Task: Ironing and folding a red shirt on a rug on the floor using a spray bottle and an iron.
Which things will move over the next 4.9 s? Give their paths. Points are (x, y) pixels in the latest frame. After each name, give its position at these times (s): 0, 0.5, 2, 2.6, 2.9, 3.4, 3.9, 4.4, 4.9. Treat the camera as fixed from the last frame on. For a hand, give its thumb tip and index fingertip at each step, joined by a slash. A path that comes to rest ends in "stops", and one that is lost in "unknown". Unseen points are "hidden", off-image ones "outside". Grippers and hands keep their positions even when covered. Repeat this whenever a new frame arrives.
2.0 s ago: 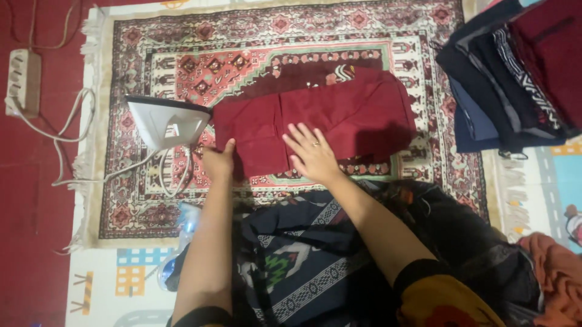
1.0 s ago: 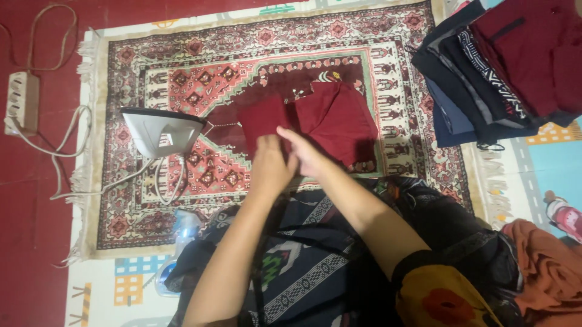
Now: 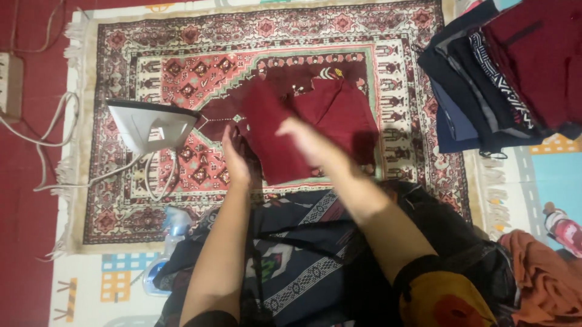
red shirt: (314, 127) (306, 131) (282, 134) (275, 141) (276, 140) (281, 138) (318, 128) (306, 125) (318, 132)
left hand: (226, 136)/(230, 123) (233, 142)/(239, 135) (205, 148)/(194, 143) (194, 150)/(184, 141) (195, 150)/(186, 142) (206, 146)/(192, 137) (282, 133)/(266, 120) (298, 137)/(288, 118) (292, 150)/(287, 125)
right hand: (282, 130)/(275, 126) (256, 148)/(250, 121) (240, 143)/(235, 131) (275, 141)/(273, 117) (273, 144)/(281, 110) (248, 146)/(252, 130) (280, 113)/(270, 120) (309, 115)/(294, 120) (363, 108)/(355, 109)

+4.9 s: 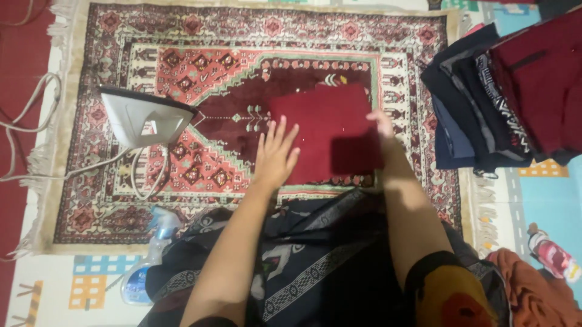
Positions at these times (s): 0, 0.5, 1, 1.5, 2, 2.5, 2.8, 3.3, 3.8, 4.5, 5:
clear spray bottle with blue label: (151, 259) (151, 259) (151, 259) (151, 259) (151, 259) (194, 222) (216, 202) (233, 223) (232, 221) (230, 222) (227, 227)
left hand: (297, 149)/(295, 125) (282, 128)/(275, 106) (302, 138)/(292, 113) (276, 138)/(277, 119) (177, 191)/(155, 199) (184, 201)/(162, 206) (216, 182)/(212, 164) (239, 184)/(238, 177) (239, 180)/(237, 174) (238, 184)/(236, 176) (238, 187)/(236, 179)
right hand: (368, 114)/(359, 114) (367, 120)/(355, 124) (339, 117)/(340, 98) (336, 128)/(338, 101) (368, 140)/(372, 148) (351, 146)/(360, 157) (349, 147)/(359, 158) (357, 150)/(364, 160) (359, 151)/(367, 161) stops

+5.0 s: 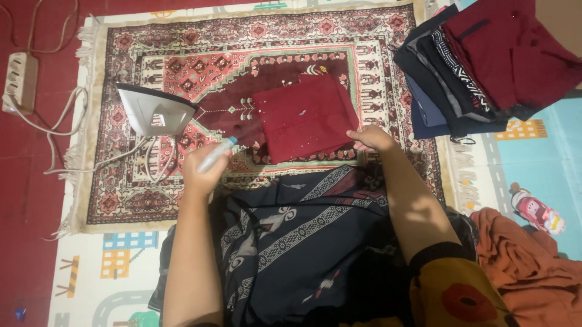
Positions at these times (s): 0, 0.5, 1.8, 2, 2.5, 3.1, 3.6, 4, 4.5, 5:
white electric iron: (155, 110) (155, 110) (273, 94) (295, 93) (295, 95) (282, 93) (241, 116) (295, 132) (296, 135) (302, 138)
clear spray bottle with blue label: (213, 163) (193, 173) (199, 175) stops
left hand: (229, 153)/(228, 148) (213, 170)/(182, 157) (282, 97)/(268, 84) (317, 94)/(301, 83) (314, 97)/(299, 91) (303, 92)/(282, 87) (250, 107)/(232, 108) (322, 133)/(306, 125) (318, 132)/(300, 126) (328, 138)/(313, 131)
right hand: (348, 132)/(357, 142) (347, 132)/(356, 146) (337, 139)/(361, 117) (337, 140)/(360, 120) (338, 142)/(360, 124) (339, 142)/(362, 119) (341, 136)/(365, 111) (344, 136)/(357, 120) (347, 136)/(357, 118) (353, 125)/(359, 127)

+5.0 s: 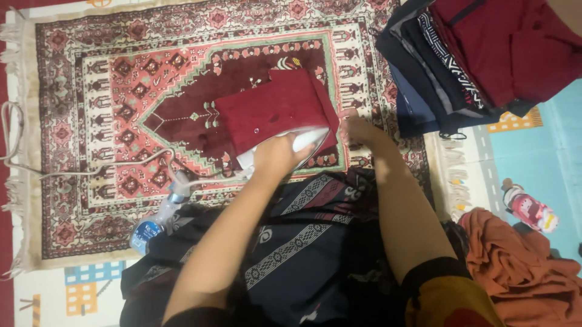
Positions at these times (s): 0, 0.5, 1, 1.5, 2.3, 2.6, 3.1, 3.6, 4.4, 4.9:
white electric iron: (284, 150) (287, 153) (290, 163) (232, 132) (248, 137) (267, 146) (269, 146) (274, 170) (279, 163) (229, 123)
left hand: (313, 147)/(296, 138) (315, 157)/(300, 142) (315, 170)/(303, 151) (237, 110)/(221, 119) (254, 113)/(236, 120) (287, 134)/(266, 138) (287, 132)/(269, 140) (293, 152)/(272, 153) (304, 155)/(295, 135) (231, 97)/(213, 106)
right hand: (341, 119)/(348, 119) (352, 100)/(354, 108) (355, 96)/(358, 94) (316, 118)/(312, 104) (315, 120)/(309, 105) (314, 119)/(310, 102) (314, 120)/(310, 101) (326, 108)/(324, 95) (341, 108)/(353, 97) (325, 122)/(339, 121)

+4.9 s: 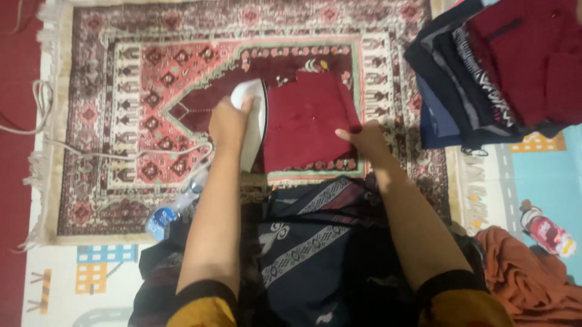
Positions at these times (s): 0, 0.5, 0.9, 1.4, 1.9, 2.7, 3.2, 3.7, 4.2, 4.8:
white electric iron: (247, 123) (198, 117) (163, 84) (160, 109) (156, 105) stops
clear spray bottle with blue label: (176, 207) (176, 207) (176, 207) (176, 207) (176, 207) (176, 207) (176, 207) (176, 207) (176, 207) (183, 188)
left hand: (253, 98)/(232, 105) (215, 97)/(187, 103) (159, 91)/(142, 84) (168, 125)/(162, 120) (196, 136)/(187, 117) (254, 127)/(256, 118) (240, 139)/(229, 132) (262, 163)/(256, 127) (245, 160)/(240, 133) (214, 174)/(207, 158)
right hand: (338, 131)/(351, 132) (339, 132)/(338, 128) (339, 130)/(348, 116) (351, 146)/(336, 116) (348, 125)/(334, 110) (360, 88)/(358, 79) (348, 117)/(347, 107) (286, 156)/(276, 129) (302, 167)/(285, 132) (333, 152)/(323, 130)

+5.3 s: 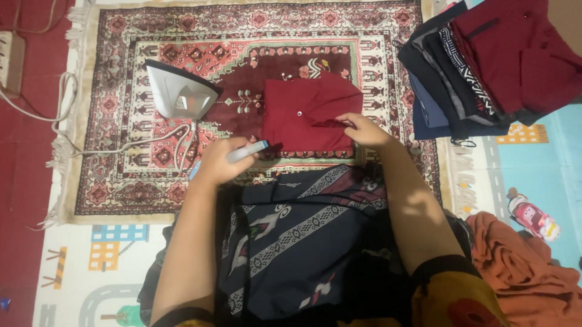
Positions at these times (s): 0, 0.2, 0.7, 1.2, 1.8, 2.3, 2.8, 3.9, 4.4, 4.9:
white electric iron: (181, 91) (181, 91) (181, 91) (181, 91) (181, 91) (181, 91) (181, 91) (180, 97) (232, 107) (301, 140)
clear spray bottle with blue label: (227, 159) (230, 163) (236, 155) (198, 145) (196, 147) (190, 141) (195, 151) (218, 163) stops
left hand: (255, 158)/(252, 151) (258, 166)/(259, 152) (260, 155)/(257, 150) (219, 141)/(219, 137) (222, 143)/(224, 140) (214, 134)/(214, 131) (219, 149)/(227, 140) (199, 121)/(166, 114) (230, 117)/(218, 108) (323, 151)/(316, 136)
right hand: (346, 130)/(337, 118) (346, 129)/(337, 120) (346, 130)/(337, 120) (345, 132)/(336, 121) (344, 135)/(336, 121) (343, 136)/(336, 122) (343, 136)/(336, 123) (350, 142)/(336, 126) (347, 139)/(337, 127) (341, 136)/(335, 126)

